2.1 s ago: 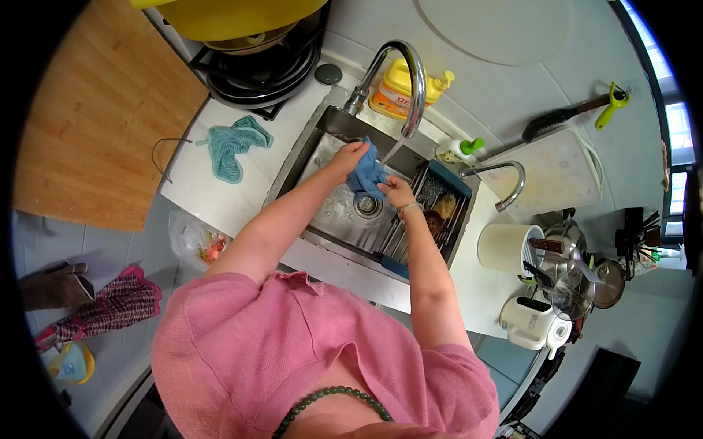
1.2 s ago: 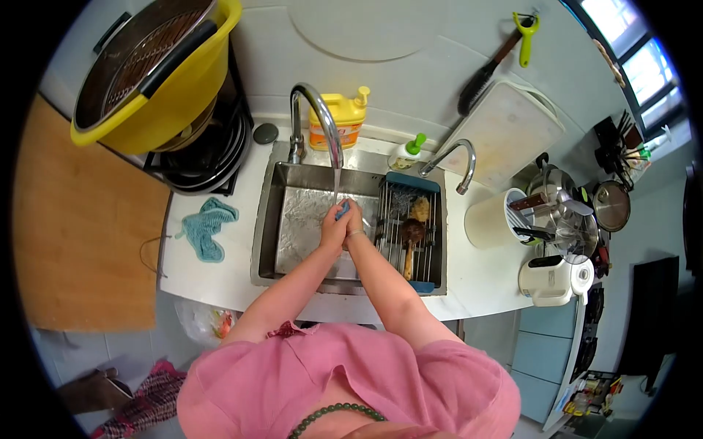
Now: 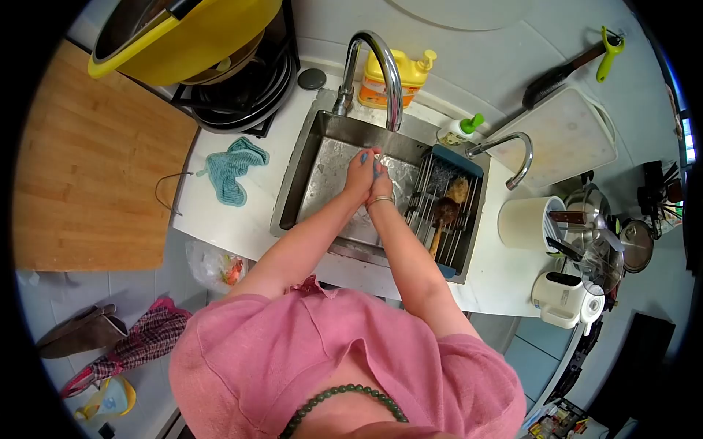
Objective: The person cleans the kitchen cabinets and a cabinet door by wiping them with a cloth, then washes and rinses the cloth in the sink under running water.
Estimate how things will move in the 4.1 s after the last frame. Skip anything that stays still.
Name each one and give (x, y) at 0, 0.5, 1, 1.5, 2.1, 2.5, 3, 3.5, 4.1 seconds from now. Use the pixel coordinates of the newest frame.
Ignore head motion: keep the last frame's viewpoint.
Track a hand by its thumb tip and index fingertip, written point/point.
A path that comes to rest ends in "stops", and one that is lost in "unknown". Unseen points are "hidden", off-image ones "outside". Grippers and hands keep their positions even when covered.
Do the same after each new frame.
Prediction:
blue cleaning cloth: (370, 164) (375, 162) (378, 179) (368, 168) (373, 184) (369, 168) (370, 180) (369, 198) (370, 214)
left hand: (371, 151)/(378, 151) (370, 148)/(377, 157) (367, 153)/(371, 157) (358, 147)/(357, 143) (337, 138)/(337, 132) (334, 105)/(334, 104) (353, 184)/(354, 167) (364, 189)/(362, 179) (358, 209)/(377, 202)
right hand: (379, 163)/(367, 162) (380, 159)/(381, 161) (398, 174)/(396, 174) (373, 170)/(374, 164) (375, 153)/(372, 159) (378, 154)/(385, 156) (394, 184)/(400, 178) (371, 205)/(364, 203) (356, 213)/(356, 206)

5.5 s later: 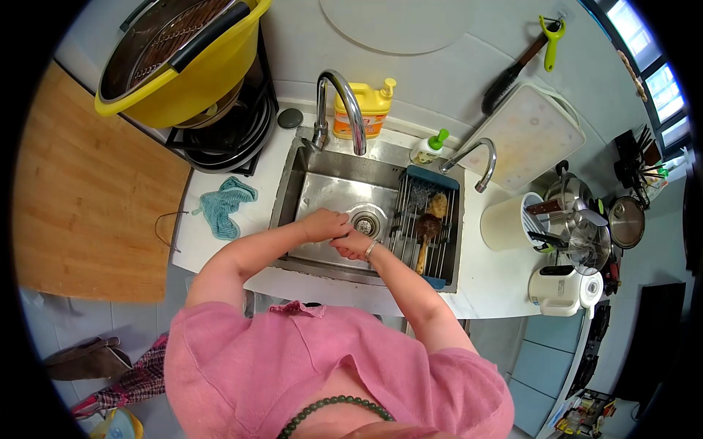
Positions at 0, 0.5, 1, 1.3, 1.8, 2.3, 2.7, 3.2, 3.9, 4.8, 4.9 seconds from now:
blue cleaning cloth: (346, 233) (350, 228) (353, 223) (349, 236) hidden hidden hidden hidden (386, 219) (384, 241) (389, 243)
left hand: (339, 232)/(347, 229) (343, 243)/(343, 238) (336, 229)/(339, 207) (341, 239)/(356, 236) (344, 238)/(342, 237) (339, 238)/(339, 237) (333, 232)/(332, 229) (344, 209)/(343, 205) (335, 234)/(332, 224) (362, 227)/(363, 231) (365, 230)/(365, 232)
right hand: (330, 244)/(340, 245) (341, 246)/(347, 239) (347, 234)/(351, 233) (333, 243)/(344, 247) (338, 246)/(346, 242) (331, 253)/(339, 255) (338, 234)/(343, 231) (349, 203)/(350, 204) (373, 234)/(382, 224) (401, 247)/(406, 253) (410, 242)/(409, 246)

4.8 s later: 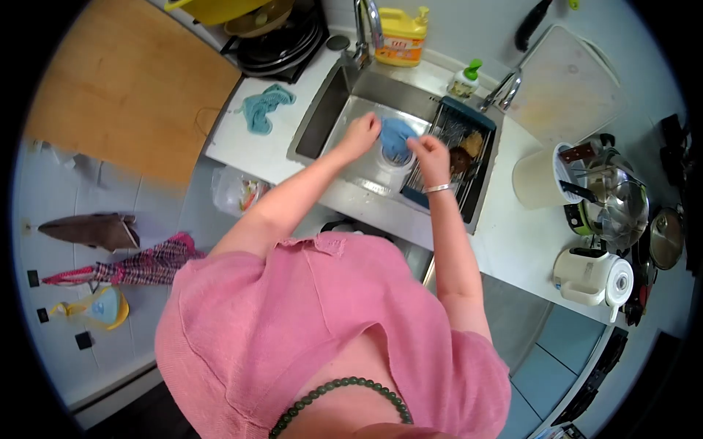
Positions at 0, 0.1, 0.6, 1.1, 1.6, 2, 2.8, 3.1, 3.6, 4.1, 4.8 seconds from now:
blue cleaning cloth: (395, 136) (398, 134) (390, 144) (368, 148) (426, 240) (404, 229) (371, 185) (386, 207) (290, 110) (372, 166) (418, 295)
left hand: (378, 122)/(379, 128) (378, 121)/(379, 124) (363, 140)/(366, 140) (352, 140)/(351, 132) (318, 188)/(328, 174) (254, 192)/(261, 186) (243, 206)/(248, 202) (248, 211)/(254, 207) (232, 223)/(237, 219) (278, 214)/(285, 209) (328, 250)/(335, 237)
right hand: (410, 141)/(414, 149) (416, 130)/(415, 135) (389, 134)/(392, 132) (397, 158)/(400, 159) (445, 246)/(444, 247) (393, 232)/(392, 225) (376, 200)/(379, 184) (375, 215)/(378, 206) (294, 109)/(299, 104) (398, 176)/(401, 166) (436, 310)/(437, 300)

